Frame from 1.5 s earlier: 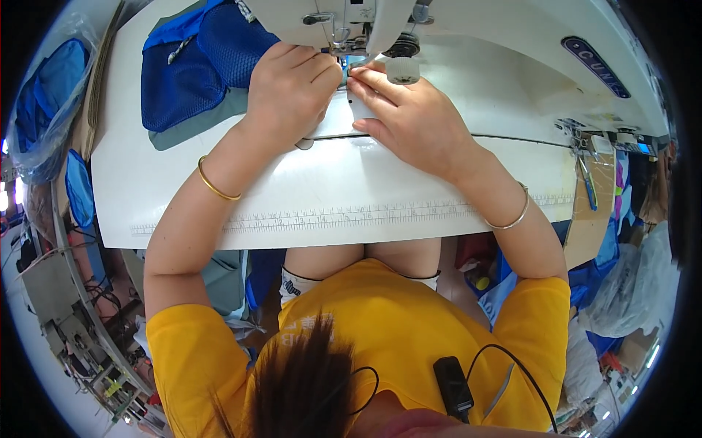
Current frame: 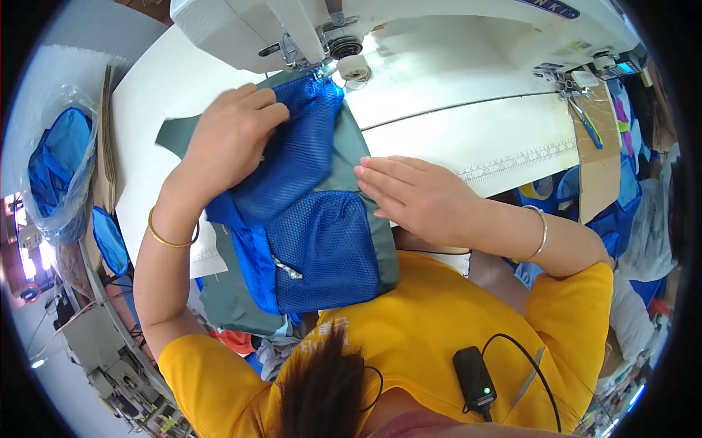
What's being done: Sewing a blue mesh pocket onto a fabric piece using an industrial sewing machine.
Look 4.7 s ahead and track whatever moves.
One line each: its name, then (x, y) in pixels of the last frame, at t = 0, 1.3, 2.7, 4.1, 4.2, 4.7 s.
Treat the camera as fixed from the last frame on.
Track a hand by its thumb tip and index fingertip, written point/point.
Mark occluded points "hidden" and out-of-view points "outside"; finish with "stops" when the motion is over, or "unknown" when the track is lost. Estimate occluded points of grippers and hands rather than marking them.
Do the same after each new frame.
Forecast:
gray fabric panel with blue mesh pockets: (294, 203) (303, 199) (303, 200) (309, 200) (310, 196) (302, 200)
left hand: (267, 132)/(277, 122) (292, 73)/(286, 67) (307, 83)/(297, 86) (307, 72)/(306, 63) (307, 71)/(304, 63) (298, 102)/(288, 79)
right hand: (380, 213)/(365, 182) (369, 168)/(361, 134) (326, 128)/(335, 149) (325, 118)/(354, 139) (325, 118)/(356, 138) (358, 152)/(351, 121)

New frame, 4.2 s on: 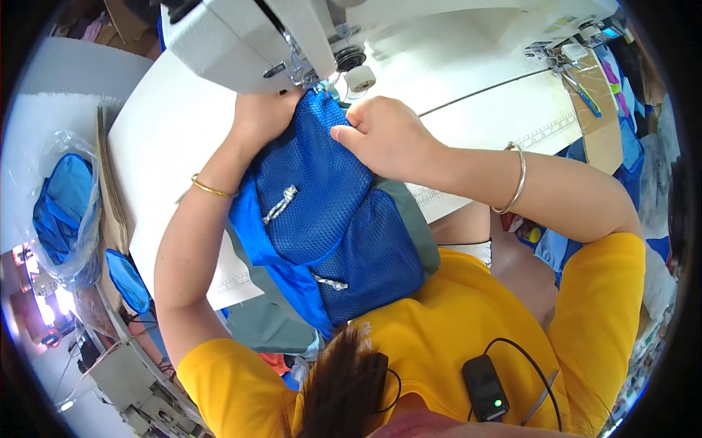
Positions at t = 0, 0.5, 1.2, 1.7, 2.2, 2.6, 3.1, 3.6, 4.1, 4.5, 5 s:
gray fabric panel with blue mesh pockets: (327, 210) (321, 216) (323, 214) (305, 214) (316, 218) stops
left hand: (303, 86)/(298, 78) (300, 118)/(286, 97) (296, 86)/(292, 75) (301, 89)/(294, 90) (301, 103)/(290, 100) (309, 102)/(300, 99) (303, 102)/(300, 97) (319, 136)/(329, 116) (337, 146)/(336, 112) (336, 151)/(331, 115) (329, 151)/(329, 114)
right hand: (331, 130)/(364, 146) (369, 160)/(357, 130) (374, 163)/(358, 133) (355, 184)/(344, 144) (374, 177)/(358, 140) (325, 100)/(344, 117) (319, 117)/(343, 136) (327, 135)/(341, 161) (386, 202)/(369, 171) (360, 127)/(341, 103) (353, 125)/(348, 100)

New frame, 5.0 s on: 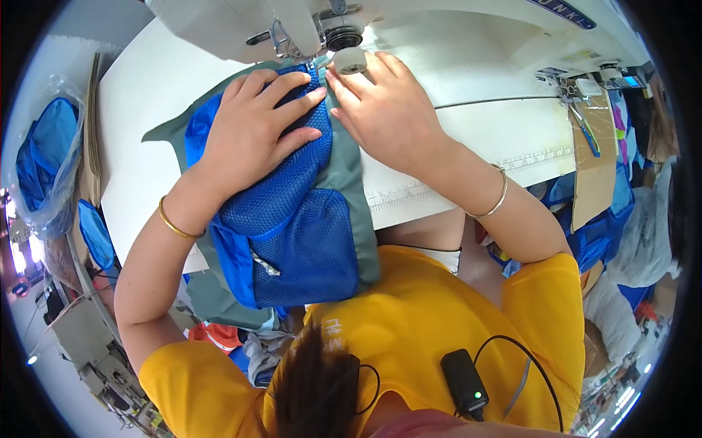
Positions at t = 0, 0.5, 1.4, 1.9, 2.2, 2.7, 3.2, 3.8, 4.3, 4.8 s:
gray fabric panel with blue mesh pockets: (283, 197) (281, 198) (284, 202) (280, 201) (281, 200) (277, 197) (287, 181) (297, 187) (280, 178) (280, 176)
left hand: (311, 132)/(317, 94) (303, 106)/(315, 78) (308, 115)/(316, 86) (309, 118)/(318, 83) (309, 115)/(319, 84) (305, 119)/(310, 85) (291, 171)/(305, 150) (284, 154)/(301, 125) (265, 154)/(278, 127) (265, 150)/(274, 124)
right hand: (341, 109)/(341, 84) (319, 102)/(318, 121) (349, 102)/(336, 77) (340, 105)/(336, 76) (340, 104)/(334, 75) (339, 109)/(331, 83) (374, 209)/(361, 183) (325, 136)/(313, 125) (333, 175)/(324, 164) (303, 147)/(281, 122)

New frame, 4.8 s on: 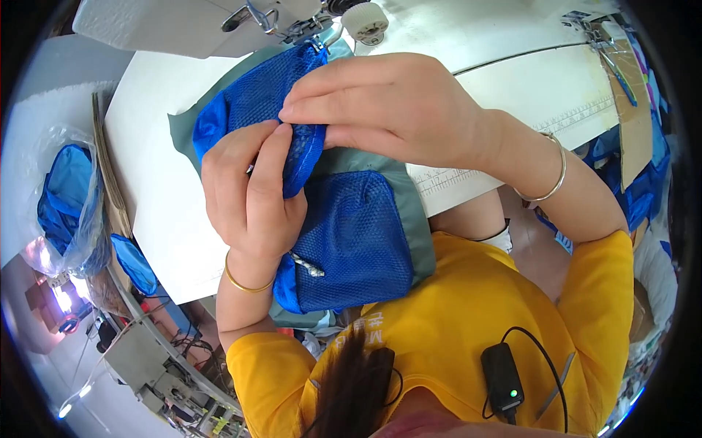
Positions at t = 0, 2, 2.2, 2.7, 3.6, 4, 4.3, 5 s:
gray fabric panel with blue mesh pockets: (307, 177) (316, 171) (312, 172) (310, 173) (316, 186) (320, 184) (325, 183) (318, 180)
left hand: (284, 150)/(287, 120) (341, 195)/(355, 157) (352, 191)/(362, 157) (352, 187)/(366, 159) (344, 142)/(343, 132) (345, 138)/(345, 128) (348, 163)/(356, 149) (346, 195)/(358, 168)
right hand: (327, 138)/(294, 116) (378, 252)/(364, 196) (383, 244)/(376, 202) (404, 231)/(390, 202) (409, 215)/(398, 190) (408, 218)/(396, 182) (408, 224)/(398, 185) (402, 224)/(395, 189)

